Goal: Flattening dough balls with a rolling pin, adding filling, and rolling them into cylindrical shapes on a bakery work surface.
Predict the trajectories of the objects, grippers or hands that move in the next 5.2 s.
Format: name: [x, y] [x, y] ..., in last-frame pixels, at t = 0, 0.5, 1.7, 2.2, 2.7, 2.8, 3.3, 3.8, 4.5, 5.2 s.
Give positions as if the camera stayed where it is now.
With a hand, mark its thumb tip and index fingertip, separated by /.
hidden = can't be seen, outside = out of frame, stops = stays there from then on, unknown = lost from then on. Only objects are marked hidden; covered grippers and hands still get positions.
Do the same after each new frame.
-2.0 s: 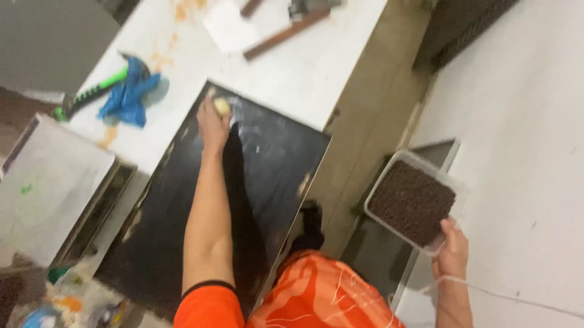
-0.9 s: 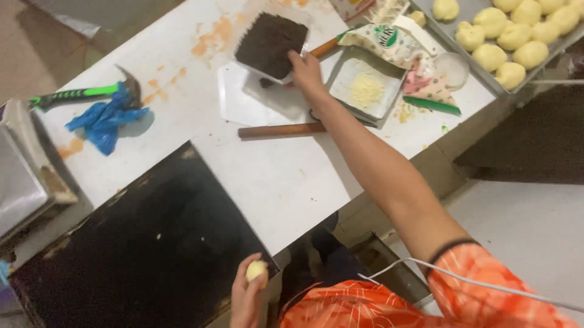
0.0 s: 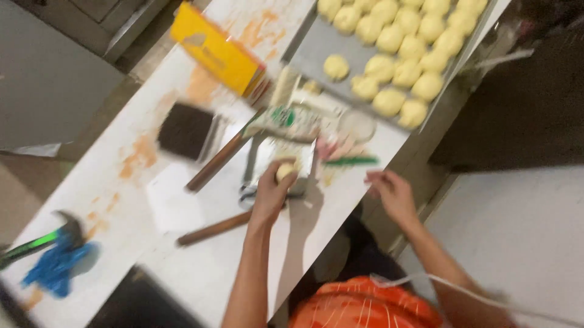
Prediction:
small dough ball: [286, 172] hidden hidden [326, 46] stops
small metal tray of grated cheese: [276, 164] [276, 164] [412, 183] [432, 223] [370, 212] [362, 203] [334, 172] hidden hidden hidden
patterned piping bag: [306, 130] [306, 130] [470, 175] [477, 229] [468, 206] [459, 203] [417, 194] [348, 202] hidden hidden
left hand: [294, 172]/[291, 159] [348, 41]/[333, 18] [374, 175]/[371, 155] [414, 208]/[412, 199] [357, 204]/[348, 202] [351, 200]/[343, 201] [330, 185]/[322, 189] [340, 204]/[332, 205] [367, 238]/[363, 237] [326, 238]/[331, 234]
right hand: [375, 180]/[369, 176] [433, 131]/[425, 126] [464, 208]/[458, 211] [483, 248]/[476, 257] [465, 211]/[457, 215] [455, 207]/[448, 213] [414, 199]/[410, 205] [340, 201]/[339, 201] [392, 218]/[392, 210] [370, 140]/[368, 129]

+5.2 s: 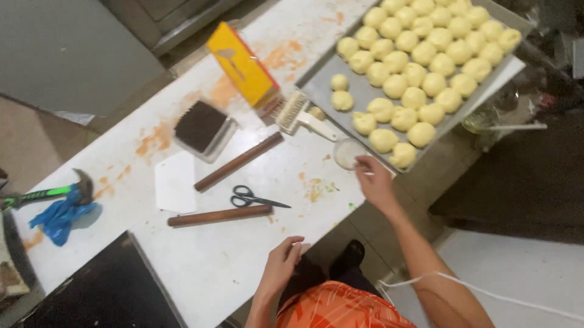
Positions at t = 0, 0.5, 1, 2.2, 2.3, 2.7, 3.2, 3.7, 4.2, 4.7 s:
white spiked dough roller: [299, 115] [302, 127] [231, 206] [257, 219] [278, 217] [323, 199] [371, 254] [348, 234] [330, 220] [321, 242]
round clear plastic lid: [349, 153] [349, 153] [349, 153] [344, 162] [344, 175] [363, 182] [397, 236] [377, 219] [381, 223] [332, 214]
small scrap of dough: [316, 113] [316, 113] [316, 113] hidden hidden hidden [415, 246] [386, 220] [388, 227] hidden
left hand: [299, 244]/[305, 243] [242, 254]/[251, 247] [248, 220]/[257, 214] [282, 237]/[280, 243] [303, 230]/[301, 233] [349, 215]/[340, 209] [376, 279]/[368, 281] [349, 247]/[341, 246] [339, 227]/[327, 231] [324, 250]/[325, 259]
right hand: [359, 169]/[360, 159] [303, 151]/[313, 148] [302, 157]/[299, 149] [332, 180]/[351, 151] [336, 195]/[349, 161] [360, 200]/[370, 173] [405, 235]/[407, 240] [380, 213]/[379, 217] [383, 219]/[383, 223] [337, 212]/[332, 214]

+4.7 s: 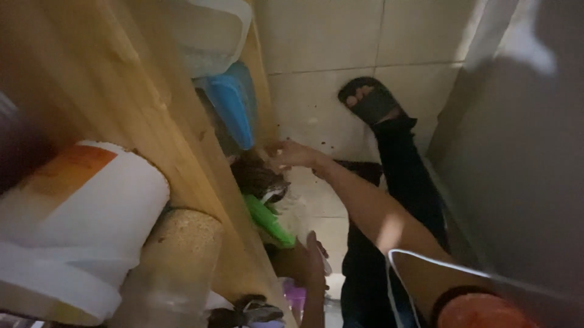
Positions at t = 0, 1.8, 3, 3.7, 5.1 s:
white spiked dough roller: [294, 221] outside [293, 308] hidden hidden
left hand: [308, 232]/[319, 248] outside [304, 315]/[304, 303] [354, 306]/[359, 301] outside
right hand: [265, 166]/[268, 147] [460, 327]/[454, 293] [329, 327]/[337, 299] outside outside

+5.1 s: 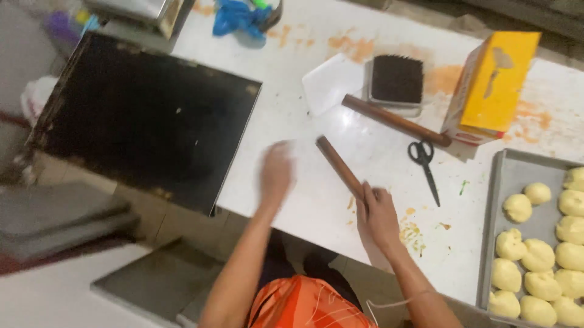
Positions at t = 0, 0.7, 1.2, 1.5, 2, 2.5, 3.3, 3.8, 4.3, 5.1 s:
wooden rolling pin: [354, 185] [430, 230] stops
yellow dough ball: [576, 179] [576, 179] [576, 179] [576, 179] [576, 179] [576, 179] hidden hidden hidden [351, 198]
left hand: [293, 159]/[291, 153] [242, 157]/[240, 143] [373, 144]/[383, 132] [387, 187]/[395, 176] [379, 192]/[388, 181] [377, 191]/[386, 181] [379, 192]/[386, 180] [381, 192]/[388, 181] [379, 195]/[385, 182] [278, 225]/[285, 218]
right hand: [363, 201]/[368, 182] [565, 302]/[573, 308] [493, 276]/[524, 256] [553, 281]/outside outside outside unknown

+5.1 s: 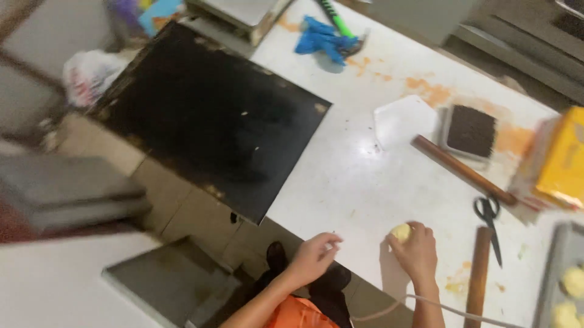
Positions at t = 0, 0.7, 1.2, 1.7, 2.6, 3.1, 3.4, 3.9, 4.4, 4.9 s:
yellow dough ball: [401, 233] [397, 231] [406, 232] [410, 230] [322, 182] [360, 196] [358, 193] [361, 191] [348, 188] [354, 195]
left hand: [336, 248]/[342, 241] [229, 270]/[232, 267] [370, 233]/[369, 228] [410, 220]/[403, 220] [322, 178]/[321, 172] [362, 207]/[358, 189] [365, 206]/[352, 175] [358, 184]/[348, 169] [346, 189]/[341, 178] [358, 207]/[352, 192]
right hand: [391, 238]/[409, 225] [411, 214]/[426, 212] [441, 243]/[432, 242] [432, 230]/[422, 225] [283, 261]/[278, 265] [435, 312]/[440, 304] [471, 327]/[482, 317] [400, 205]/[392, 202] [368, 183]/[368, 181] [409, 252]/[429, 245]

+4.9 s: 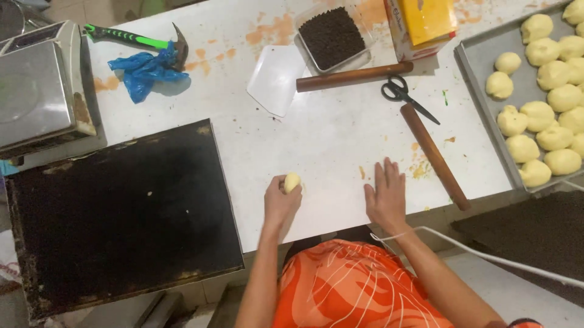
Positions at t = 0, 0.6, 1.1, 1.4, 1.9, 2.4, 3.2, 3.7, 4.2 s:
yellow dough ball: [291, 182] [484, 75] [477, 61] [473, 53] stops
crumpled blue cloth: [146, 73] [146, 73] [146, 73] [146, 73] [146, 73] [146, 73] [154, 79] [335, 151] [325, 196]
left hand: [302, 190]/[289, 179] [481, 89]/[486, 53] [481, 56]/[475, 46] [414, 96]/[404, 77] [287, 201]/[264, 194] [269, 205]/[254, 196] [143, 77]/[146, 72] [249, 162]/[243, 145] [197, 158]/[197, 146]
right hand: [367, 185]/[376, 164] [395, 173]/[406, 158] [376, 188]/[400, 157] [382, 182]/[393, 155] [332, 162]/[336, 129] [304, 197]/[289, 174] [273, 157]/[284, 131] [335, 155]/[345, 145] [326, 224]/[333, 189]

